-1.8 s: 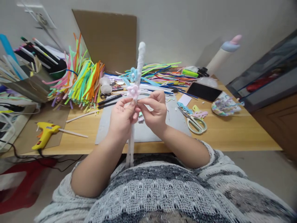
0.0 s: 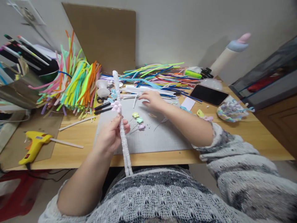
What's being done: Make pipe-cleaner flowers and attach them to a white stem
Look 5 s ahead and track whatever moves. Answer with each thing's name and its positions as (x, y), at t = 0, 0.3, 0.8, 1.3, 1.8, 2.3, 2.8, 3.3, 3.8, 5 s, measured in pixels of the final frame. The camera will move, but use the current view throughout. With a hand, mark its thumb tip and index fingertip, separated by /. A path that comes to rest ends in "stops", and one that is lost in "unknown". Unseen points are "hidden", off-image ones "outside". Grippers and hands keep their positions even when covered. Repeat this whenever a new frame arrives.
white stem with blue and pink flowers: (121, 122) (118, 124) (122, 123) (129, 122) (132, 120) (132, 120) (133, 119) (135, 119) (131, 121) (135, 120)
thin white pipe cleaner: (151, 93) (144, 93) (148, 102) (153, 117) (155, 116) (156, 116) (157, 116) (158, 117) (196, 129) (170, 133)
left hand: (121, 115)/(121, 118) (121, 116)/(118, 120) (125, 116)/(123, 120) (133, 116)/(131, 118) (135, 117)/(133, 119) (134, 117)/(133, 118) (136, 116)/(133, 119) (141, 116)/(137, 119) (139, 120)/(140, 122) (139, 120)/(134, 123)
right hand: (144, 102)/(139, 100) (135, 102)/(135, 105) (132, 106)/(131, 111) (136, 119)/(137, 120) (139, 116)/(135, 115) (137, 113)/(137, 115) (138, 114)/(140, 116) (147, 117)/(145, 115) (162, 136)/(163, 136) (147, 139)/(145, 140)

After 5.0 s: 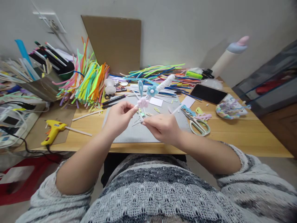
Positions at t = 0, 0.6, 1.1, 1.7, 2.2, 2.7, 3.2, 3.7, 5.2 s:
white stem with blue and pink flowers: (136, 109) (133, 117) (136, 113) (132, 118) (133, 104) (137, 109) (139, 108) (137, 108) (138, 118)
thin white pipe cleaner: (165, 120) (170, 106) (170, 101) (170, 95) (157, 106) (149, 113) (148, 115) (148, 115) (158, 127)
left hand: (139, 109)/(135, 112) (136, 116)/(139, 119) (134, 114)/(133, 116) (140, 121)/(140, 123) (137, 104)/(131, 108) (142, 108)/(141, 108) (142, 104)/(140, 107) (143, 104)/(141, 108) (144, 115)/(140, 118)
right hand: (145, 124)/(144, 126) (147, 115)/(151, 120) (138, 120)/(140, 123) (146, 109)/(150, 114) (136, 112)/(142, 116) (145, 110)/(145, 114) (147, 114)/(147, 117) (146, 115)/(145, 118) (169, 110)/(167, 107)

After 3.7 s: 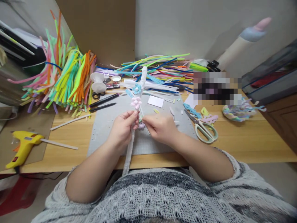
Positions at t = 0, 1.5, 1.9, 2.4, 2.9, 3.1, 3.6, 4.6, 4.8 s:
white stem with blue and pink flowers: (135, 116) (136, 128) (129, 121) (131, 121) stops
thin white pipe cleaner: (148, 122) (162, 139) (155, 122) hidden hidden hidden hidden hidden hidden
pale pink pipe-cleaner leaf: (172, 112) (172, 107) (156, 109) (145, 110) (144, 113) (144, 112) (145, 112) (147, 107) (147, 108)
left hand: (142, 112)/(139, 116) (144, 125)/(139, 127) (136, 115)/(132, 118) (138, 115)/(135, 120) (139, 116)/(137, 121) (139, 116)/(136, 122) (140, 116)/(136, 122) (138, 118)/(136, 121) (140, 119)/(137, 121)
right hand: (146, 123)/(145, 126) (171, 111)/(168, 107) (156, 111)/(156, 110) (139, 112)/(142, 112) (138, 119)/(139, 117) (137, 118)/(139, 118) (136, 117)/(139, 116) (139, 112)/(141, 112) (137, 115)/(138, 112)

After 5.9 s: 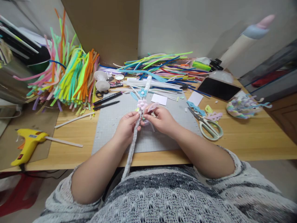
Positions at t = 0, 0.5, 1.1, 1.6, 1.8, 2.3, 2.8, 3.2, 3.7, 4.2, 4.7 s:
left hand: (143, 114)/(143, 115) (143, 115)/(143, 116) (146, 116)/(143, 115) (148, 121)/(147, 116) (148, 119)/(146, 116) (146, 116)/(142, 116) (146, 116)/(143, 115) (144, 114)/(141, 116) (143, 115)/(140, 116) stops
right hand: (144, 115)/(144, 117) (142, 115)/(144, 115) (141, 115)/(144, 113) (143, 116)/(144, 114) (143, 116)/(144, 113) (141, 114)/(144, 113) (142, 114)/(145, 113) (142, 114)/(144, 113) (147, 107)/(149, 109) (145, 112)/(146, 111) (144, 114)/(145, 113)

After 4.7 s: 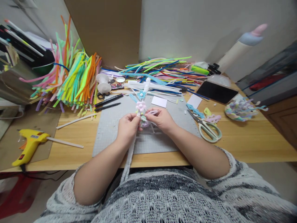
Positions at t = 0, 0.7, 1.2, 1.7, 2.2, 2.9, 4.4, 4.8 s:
thin white pipe cleaner: (155, 124) (156, 122) (155, 123) (155, 123) (155, 124) (154, 124) (159, 120) (159, 120)
pale pink pipe-cleaner leaf: (151, 112) (151, 109) (151, 109) (151, 108) (151, 109) (151, 109) (145, 102) (145, 102)
right hand: (144, 116)/(146, 115) (147, 111)/(147, 112) (145, 113)/(147, 114) (145, 112)/(147, 113) (145, 112)/(146, 113) (144, 114)/(144, 113) (137, 129)/(135, 124) (137, 129)/(135, 122)

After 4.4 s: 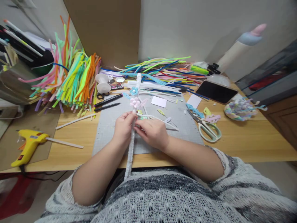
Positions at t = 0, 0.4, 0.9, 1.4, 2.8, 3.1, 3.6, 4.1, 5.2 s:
pale pink pipe-cleaner leaf: (144, 102) (144, 102) (144, 102) (144, 102) (149, 108) (149, 109) (149, 109) (149, 109) (149, 106)
right hand: (136, 129)/(135, 124) (136, 129)/(134, 122) (135, 129)/(133, 127) (134, 130)/(132, 126) (143, 111)/(146, 113) (144, 111)/(145, 113) (143, 112)/(145, 113) (142, 112)/(144, 113) (160, 100)/(155, 100)

